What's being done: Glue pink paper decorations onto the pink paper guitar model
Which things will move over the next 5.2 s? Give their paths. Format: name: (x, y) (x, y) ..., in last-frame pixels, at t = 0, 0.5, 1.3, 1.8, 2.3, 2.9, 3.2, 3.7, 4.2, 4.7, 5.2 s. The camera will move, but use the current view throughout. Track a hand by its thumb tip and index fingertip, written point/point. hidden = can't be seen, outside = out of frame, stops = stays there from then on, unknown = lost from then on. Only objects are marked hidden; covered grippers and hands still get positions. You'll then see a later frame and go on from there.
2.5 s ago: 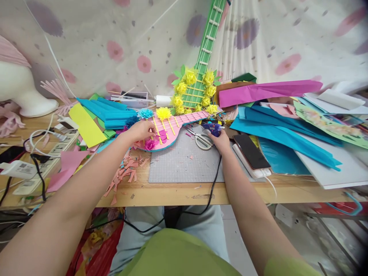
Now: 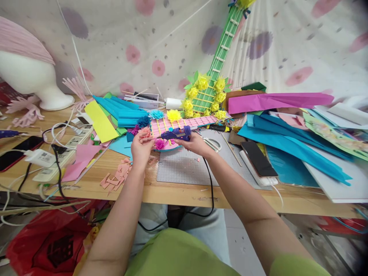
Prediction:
blue hot glue gun: (179, 135) (178, 135) (177, 133) (221, 123) (222, 128) (224, 135) stops
small magenta paper petal: (154, 140) (154, 139) (154, 138) (155, 137) (155, 138) (159, 136) (159, 137) (161, 141) (164, 143) stops
left hand: (155, 139)/(147, 134) (155, 139)/(145, 135) (155, 139)/(145, 134) (156, 137)/(146, 134) (158, 137)/(148, 136) (158, 136)/(148, 139) (158, 137)/(149, 141) (163, 149)/(159, 135) (160, 145)/(162, 136) stops
right hand: (174, 141)/(177, 143) (172, 141)/(175, 142) (172, 139)/(174, 140) (210, 125)/(211, 129) unknown

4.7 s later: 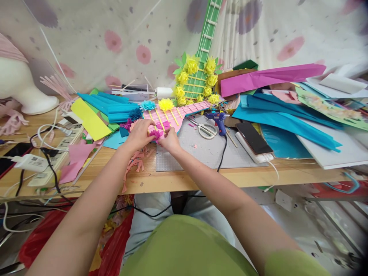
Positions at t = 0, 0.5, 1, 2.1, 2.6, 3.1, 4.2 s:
small magenta paper petal: hidden hidden hidden hidden hidden (162, 119) (171, 129)
left hand: (154, 136)/(155, 127) (154, 136)/(154, 128) (154, 140)/(156, 128) (160, 131)/(160, 131) (163, 135)/(161, 133) (162, 124)/(161, 123) (175, 137)/(172, 125)
right hand: (156, 141)/(165, 132) (160, 139)/(167, 132) (161, 138)/(167, 130) (200, 126)/(202, 130) (220, 121)/(220, 128) (218, 123)/(225, 119) (209, 121)/(208, 124)

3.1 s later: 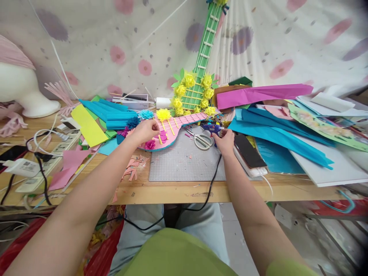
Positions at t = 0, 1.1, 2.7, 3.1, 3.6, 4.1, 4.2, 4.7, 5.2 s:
blue hot glue gun: (214, 130) (209, 129) (189, 140) (190, 138) (217, 130) (214, 133) stops
small magenta paper petal: (159, 129) (167, 139) (161, 144) (163, 144) (154, 140) (147, 141) (146, 140) (148, 137) (146, 135)
left hand: (159, 134)/(157, 133) (171, 147)/(168, 135) (166, 146)/(153, 130) (166, 146)/(155, 130) (156, 142)/(146, 134) (150, 140)/(140, 138) (148, 139)/(139, 137) (148, 136)/(141, 137) (145, 136)/(137, 139)
right hand: (214, 135)/(220, 131) (203, 133)/(203, 136) (183, 146)/(190, 150) (184, 143)/(191, 149) (211, 133)/(213, 137) (213, 127)/(228, 124) (214, 120)/(230, 116) (151, 135)/(157, 132) (145, 135)/(153, 131)

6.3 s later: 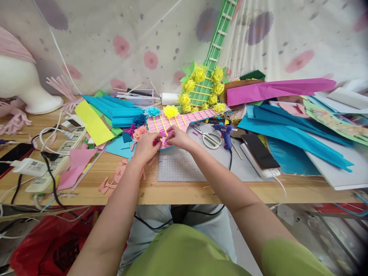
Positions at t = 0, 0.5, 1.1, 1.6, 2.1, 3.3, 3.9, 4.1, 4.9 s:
left hand: (159, 142)/(162, 139) (158, 143)/(161, 139) (159, 143)/(161, 140) (159, 142)/(161, 139) (158, 143)/(161, 139) (163, 130)/(166, 129) (161, 134)/(163, 134) (163, 133)/(164, 130) (163, 133)/(164, 129)
right hand: (168, 144)/(167, 134) (166, 142)/(164, 133) (163, 143)/(161, 134) (164, 142)/(161, 133) (166, 143)/(160, 134) (199, 134)/(199, 131) (214, 141)/(215, 143) (222, 142)/(227, 142) unknown

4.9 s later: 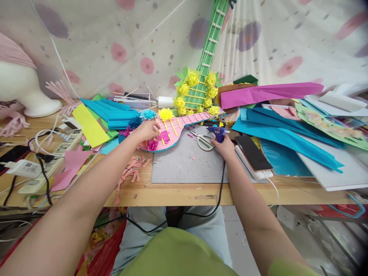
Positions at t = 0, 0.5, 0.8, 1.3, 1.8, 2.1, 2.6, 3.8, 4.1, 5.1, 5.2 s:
blue hot glue gun: (217, 132) (217, 132) (217, 132) (221, 133) (203, 130) (190, 128) (180, 135) (198, 129) (217, 133) (217, 136) (217, 136)
small magenta paper petal: (160, 130) (160, 131) (160, 131) (159, 132) (160, 133) (159, 131) (157, 136) (152, 136) (136, 141) (152, 145) (156, 145)
left hand: (158, 136)/(159, 132) (159, 133)/(159, 135) (161, 133)/(159, 136) (157, 134)/(157, 130) (159, 133)/(157, 136) (159, 132)/(156, 137) (156, 137)/(153, 140) (152, 136)/(149, 140) (139, 140)/(138, 146) (155, 145)/(150, 146) (158, 144)/(154, 146)

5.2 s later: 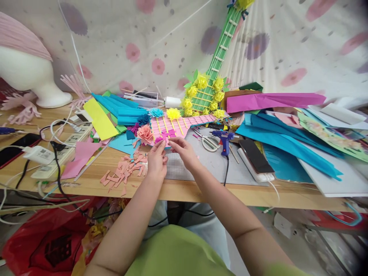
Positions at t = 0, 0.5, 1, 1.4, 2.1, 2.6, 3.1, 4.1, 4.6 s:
left hand: (168, 140)/(163, 141) (167, 141)/(163, 140) (162, 146)/(161, 131) (159, 141)/(160, 132) (158, 141)/(159, 133) (160, 142)/(160, 133) (161, 145)/(162, 131) (158, 141)/(162, 129) (162, 135)/(161, 133)
right hand: (170, 141)/(170, 141) (167, 140)/(172, 141) (171, 149)/(175, 141) (167, 149)/(170, 140) (164, 147)/(169, 142) (165, 145)/(171, 139) (165, 144)/(169, 138) (187, 143)/(190, 142) (212, 139)/(215, 147)

